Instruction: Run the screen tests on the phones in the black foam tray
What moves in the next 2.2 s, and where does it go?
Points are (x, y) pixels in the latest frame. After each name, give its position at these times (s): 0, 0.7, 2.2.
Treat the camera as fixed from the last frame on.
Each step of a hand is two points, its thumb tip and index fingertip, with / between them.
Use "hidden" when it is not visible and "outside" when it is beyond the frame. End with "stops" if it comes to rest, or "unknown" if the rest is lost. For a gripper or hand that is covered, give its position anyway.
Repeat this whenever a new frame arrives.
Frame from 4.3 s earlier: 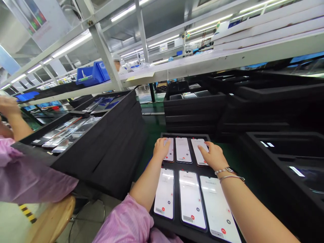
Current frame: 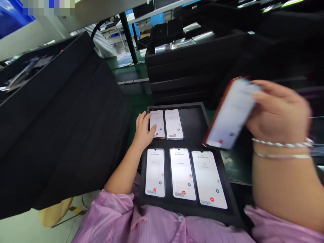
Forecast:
red-edged smartphone with lit screen: (232, 113) (192, 122) (192, 122)
left hand: (154, 125)/(152, 115) (167, 141)/(163, 129) (163, 203)/(163, 187)
right hand: (248, 93)/(246, 83) (188, 135)/(180, 132) (205, 210)/(192, 198)

